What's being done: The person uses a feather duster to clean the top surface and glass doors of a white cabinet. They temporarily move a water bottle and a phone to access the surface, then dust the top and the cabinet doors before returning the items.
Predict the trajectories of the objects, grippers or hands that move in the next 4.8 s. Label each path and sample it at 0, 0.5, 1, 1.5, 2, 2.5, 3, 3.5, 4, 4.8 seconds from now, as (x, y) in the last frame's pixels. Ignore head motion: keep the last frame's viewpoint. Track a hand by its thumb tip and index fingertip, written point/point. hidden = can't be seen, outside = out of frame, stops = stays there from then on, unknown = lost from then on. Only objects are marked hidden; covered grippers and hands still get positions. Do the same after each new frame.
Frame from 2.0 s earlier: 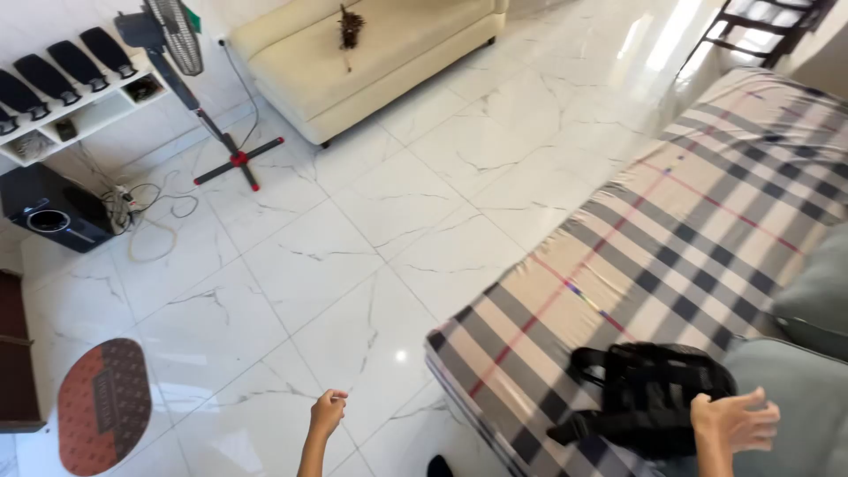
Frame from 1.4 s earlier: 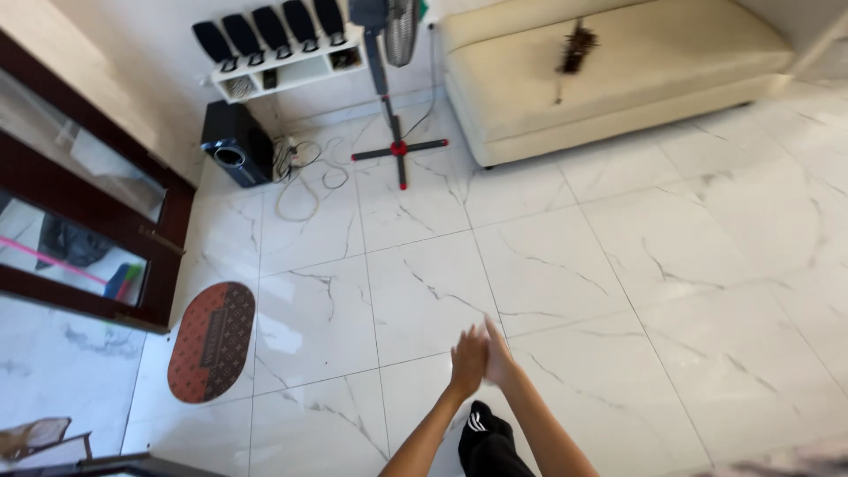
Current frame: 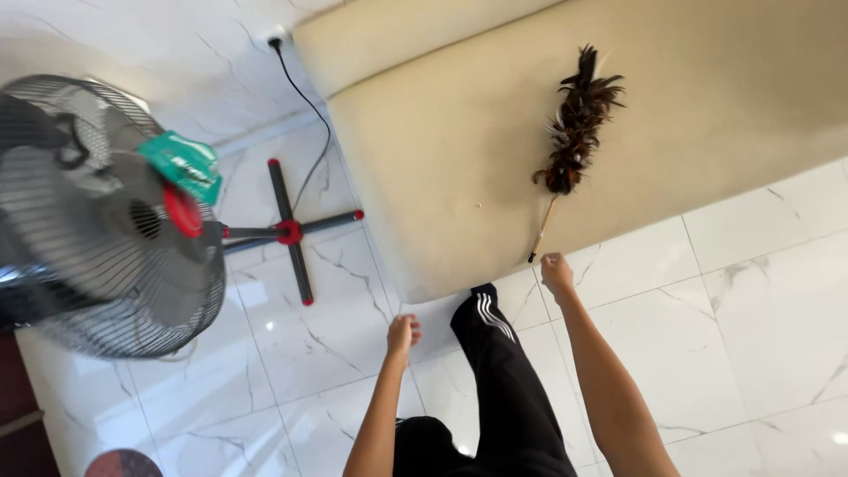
brown feather duster: (572, 143) (608, 172) (532, 230) (497, 258) (428, 348) (262, 421) outside outside outside outside
left hand: (409, 319)/(416, 317) (428, 339)/(430, 343) (441, 321)/(446, 319) (416, 375)/(423, 375) (419, 390)/(422, 393) outside outside outside outside outside
right hand: (542, 256)/(544, 258) (567, 255)/(566, 264) (533, 307)/(532, 307) (540, 330)/(541, 334) (482, 371)/(489, 375) (343, 418)/(358, 422) outside outside outside outside

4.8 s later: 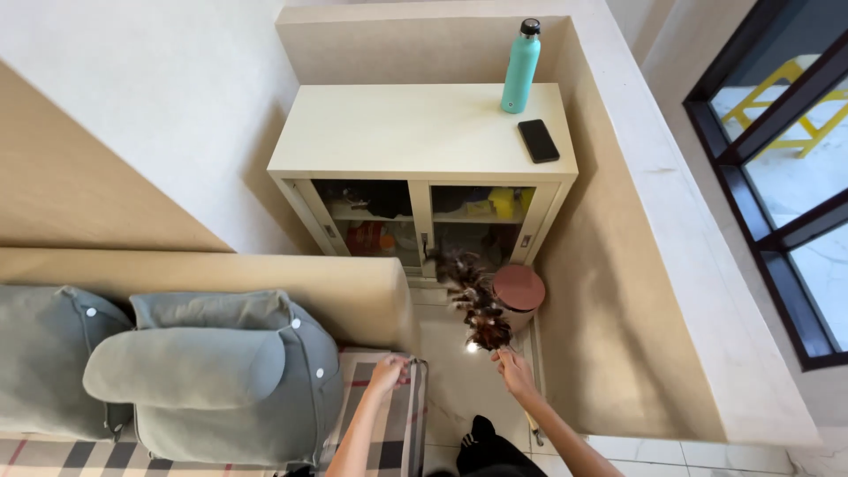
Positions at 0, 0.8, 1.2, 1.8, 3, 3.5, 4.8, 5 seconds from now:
brown feather duster: (480, 307) (466, 122) (456, 127) (456, 127) (456, 127) (456, 127) (551, 119) (465, 167)
teal water bottle: (521, 69) (521, 69) (524, 65) (518, 88) (689, 179) (721, 177) stops
black smartphone: (538, 140) (538, 140) (525, 123) (576, 133) (684, 246) (702, 252) stops
left hand: (404, 360)/(409, 360) (447, 107)/(454, 107) (527, 47)/(524, 5) (538, 53)/(538, 31) (735, 125)/(745, 96) (655, 101)/(666, 81) (433, 172)/(410, 156) (434, 171)/(411, 155)
right hand: (502, 347)/(493, 360) (481, 150)/(484, 153) (513, 150)/(542, 124) (564, 161)/(597, 137) (671, 268)/(710, 248) (573, 173)/(584, 160) (551, 160)/(549, 145) (534, 186)/(514, 172)

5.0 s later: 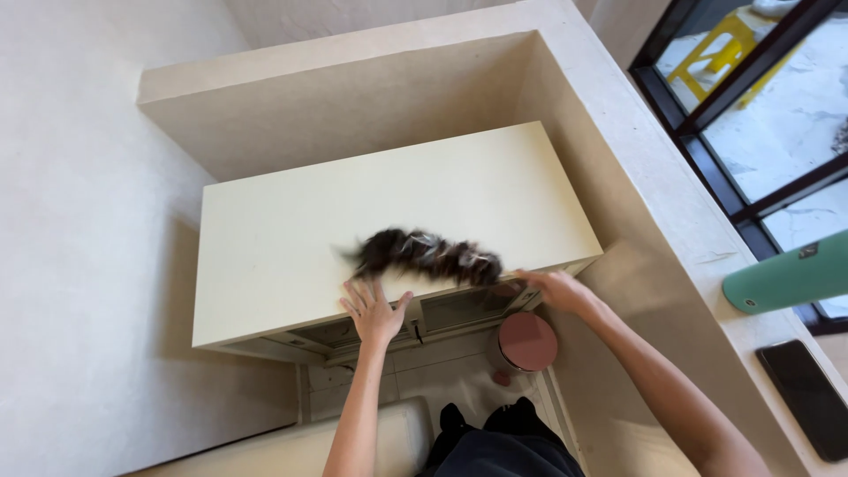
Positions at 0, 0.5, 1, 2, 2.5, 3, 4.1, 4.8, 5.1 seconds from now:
brown feather duster: (444, 258) (524, 179) (483, 172) (493, 189) (523, 169) (449, 206) (549, 177) (535, 245) (533, 250)
right hand: (547, 284)/(516, 268) (565, 249)/(554, 232) (550, 211)/(540, 200) (567, 231)/(555, 222) (569, 221)/(563, 219) (533, 244)/(523, 237) (575, 254)/(563, 244) (595, 329)/(585, 321) (591, 340)/(584, 329)

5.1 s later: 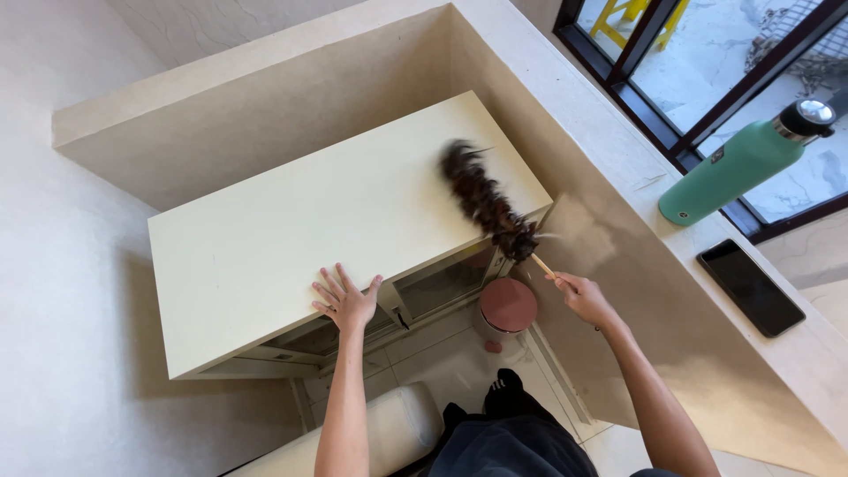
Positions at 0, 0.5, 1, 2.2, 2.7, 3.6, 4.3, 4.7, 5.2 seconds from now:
brown feather duster: (490, 211) (534, 196) (513, 198) (545, 202) (481, 211) (503, 202) (429, 215) (415, 224) (491, 156)
right hand: (558, 282)/(550, 274) (569, 278)/(560, 270) (556, 283)/(547, 273) (571, 286)/(565, 279) (558, 269)/(551, 262) (566, 266)/(558, 258) (510, 265)/(503, 262) (501, 259)/(494, 257) (520, 227)/(511, 221)

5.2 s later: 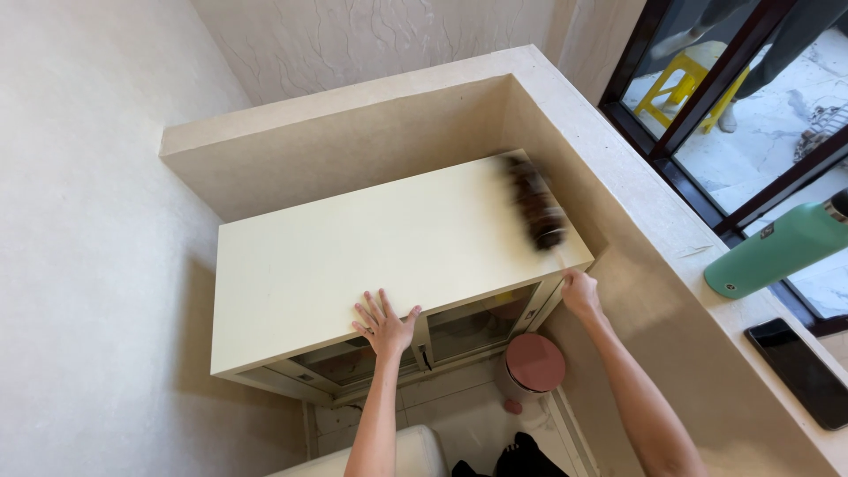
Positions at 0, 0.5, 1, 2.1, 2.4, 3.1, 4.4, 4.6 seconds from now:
brown feather duster: (538, 212) (467, 208) (530, 165) (517, 191) (490, 241) (557, 239) (543, 211) (548, 190)
right hand: (561, 284)/(552, 277) (531, 243)/(525, 240) (546, 221)/(543, 223) (562, 246)/(556, 244) (576, 280)/(568, 277) (606, 319)/(604, 311) (594, 273)/(594, 271) (581, 249)/(579, 246)

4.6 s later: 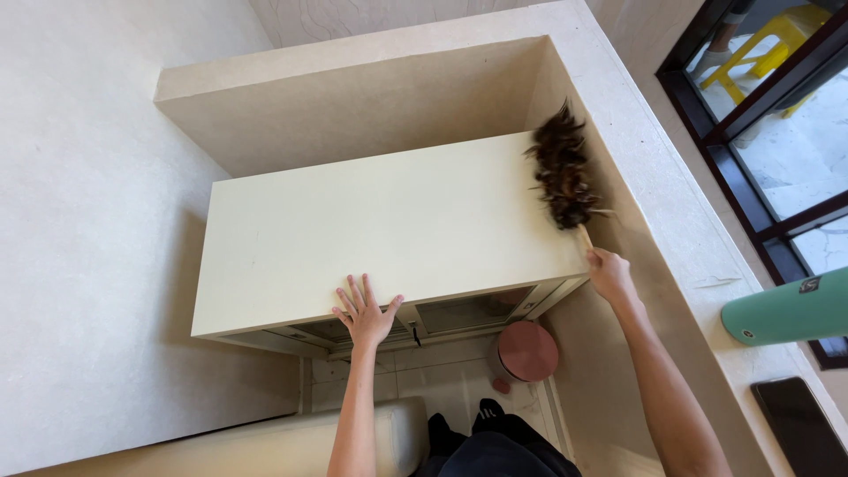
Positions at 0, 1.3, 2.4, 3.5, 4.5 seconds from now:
brown feather duster: (566, 182) (563, 141) (547, 143) (379, 204) (446, 175)
left hand: (402, 296)/(363, 274) (400, 294)/(359, 272) (400, 292)/(358, 270) (426, 262)/(426, 259) (412, 247)/(422, 218)
right hand: (589, 253)/(589, 248) (568, 212)/(566, 216) (560, 214)/(556, 214) (455, 275)/(449, 281) (509, 238)/(512, 244)

